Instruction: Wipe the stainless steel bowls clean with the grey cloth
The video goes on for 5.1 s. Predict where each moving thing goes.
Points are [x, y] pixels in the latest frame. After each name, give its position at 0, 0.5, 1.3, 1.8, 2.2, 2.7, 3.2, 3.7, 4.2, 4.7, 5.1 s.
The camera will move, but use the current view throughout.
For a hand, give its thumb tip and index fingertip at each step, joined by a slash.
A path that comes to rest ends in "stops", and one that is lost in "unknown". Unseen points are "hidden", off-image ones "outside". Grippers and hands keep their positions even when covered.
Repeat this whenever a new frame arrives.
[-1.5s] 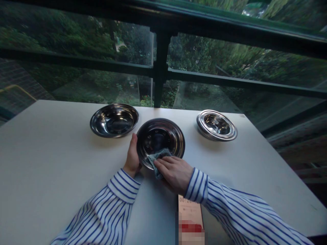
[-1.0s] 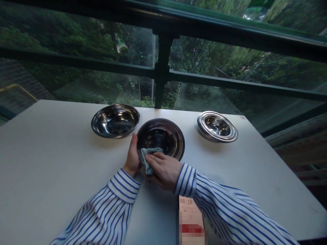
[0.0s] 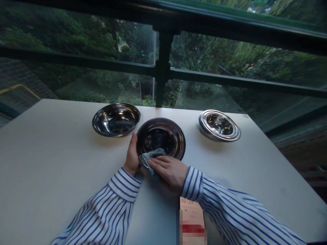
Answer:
grey cloth: [152, 160] [158, 161] [157, 158] [164, 155] [148, 155] [148, 155] [158, 161] [157, 159] [157, 159] [152, 159] [155, 159]
right hand: [158, 178]/[148, 162] [162, 178]/[151, 165] [160, 172]/[152, 162] [167, 172]/[158, 160] [150, 174]/[144, 156] [150, 173]/[143, 155] [158, 182]/[149, 162] [155, 175]/[149, 162] [159, 175]/[151, 163] [156, 177]/[149, 161] [155, 176]/[150, 160]

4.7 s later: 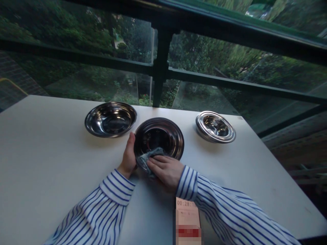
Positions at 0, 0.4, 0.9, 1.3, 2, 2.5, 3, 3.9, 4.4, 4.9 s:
stainless steel bowl: [159, 143] [157, 143] [157, 143] [157, 140] [157, 144] [158, 148] [158, 144] [159, 146] [160, 151] [159, 157]
grey cloth: [148, 160] [151, 161] [147, 160] [150, 157] [156, 160] [168, 153] [149, 161] [164, 160] [171, 149] [156, 149]
left hand: [134, 132]/[149, 131] [132, 131]/[148, 128] [132, 130]/[148, 128] [129, 132]/[143, 125] [133, 133]/[149, 129] [135, 134]/[152, 131] [134, 134]/[150, 131] [135, 133]/[150, 130] [139, 140]/[157, 137] [136, 146]/[142, 145]
right hand: [152, 178]/[146, 162] [151, 178]/[146, 161] [150, 174]/[143, 161] [154, 170]/[145, 158] [157, 178]/[150, 163] [167, 168]/[165, 160] [154, 176]/[146, 163] [167, 173]/[157, 166] [177, 147]/[170, 138] [160, 154]/[153, 149]

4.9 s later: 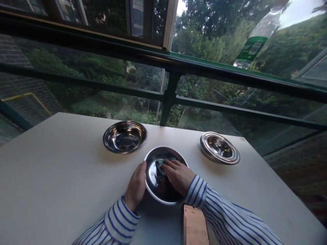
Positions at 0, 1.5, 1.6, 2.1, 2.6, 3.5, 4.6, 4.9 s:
grey cloth: [163, 167] [154, 169] [154, 178] [153, 169] [153, 167] [158, 160] [156, 176] [152, 173]
left hand: [146, 163]/[150, 162] [145, 161]/[147, 170] [145, 161]/[147, 170] [144, 160]/[146, 169] [146, 160]/[149, 164] [145, 159]/[149, 160] [145, 159]/[149, 161] [147, 159]/[150, 163]
right hand: [168, 172]/[160, 167] [157, 185]/[151, 178] [157, 190]/[150, 184] [157, 180]/[152, 172] [156, 178]/[151, 170] [160, 171]/[156, 164] [165, 189]/[158, 187] [159, 184]/[154, 185]

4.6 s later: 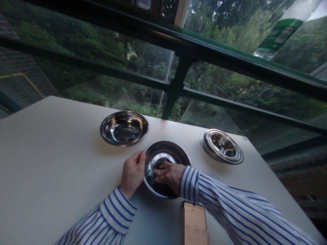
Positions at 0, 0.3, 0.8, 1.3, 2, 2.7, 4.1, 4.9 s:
grey cloth: [156, 171] [151, 168] [154, 178] [161, 180] [162, 169] [163, 163] [162, 157] [156, 159]
right hand: [164, 184]/[157, 181] [158, 179]/[153, 180] [162, 184]/[155, 184] [170, 186]/[165, 189] [167, 176]/[162, 176] [165, 172]/[162, 171] [164, 167]/[159, 165] [160, 166]/[155, 164]

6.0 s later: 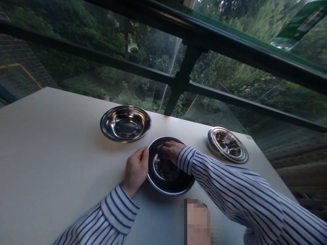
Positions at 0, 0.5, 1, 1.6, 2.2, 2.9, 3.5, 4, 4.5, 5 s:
grey cloth: [163, 151] [165, 177] [160, 151] [169, 176] [161, 148] [158, 170] [162, 157] [153, 167] [155, 150] [153, 152]
left hand: [149, 150]/[152, 153] [149, 150]/[152, 159] [150, 150]/[153, 156] [149, 150]/[152, 156] [148, 149]/[151, 150] [148, 149]/[150, 158] stops
right hand: [165, 154]/[160, 153] [171, 184]/[164, 185] [162, 154]/[159, 153] [175, 180]/[173, 183] [164, 152]/[161, 152] [162, 174]/[158, 174] [164, 164]/[162, 163] [157, 174]/[155, 174] [157, 158]/[154, 157] [156, 159]/[152, 157]

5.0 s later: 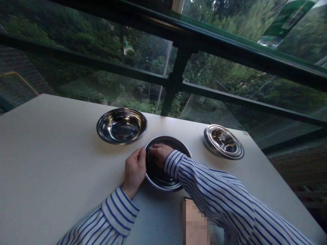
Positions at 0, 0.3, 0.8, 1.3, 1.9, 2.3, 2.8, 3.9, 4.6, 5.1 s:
grey cloth: [151, 152] [162, 147] [155, 169] [157, 144] [167, 166] [150, 164] [155, 148] [161, 146] [156, 171] [155, 147]
right hand: [154, 159]/[151, 157] [163, 149]/[161, 147] [158, 173]/[155, 174] [160, 148]/[156, 147] [174, 170]/[169, 171] [155, 169]/[151, 169] [154, 156]/[151, 154] [162, 149]/[160, 148] [160, 176]/[156, 177] [158, 151]/[153, 149]

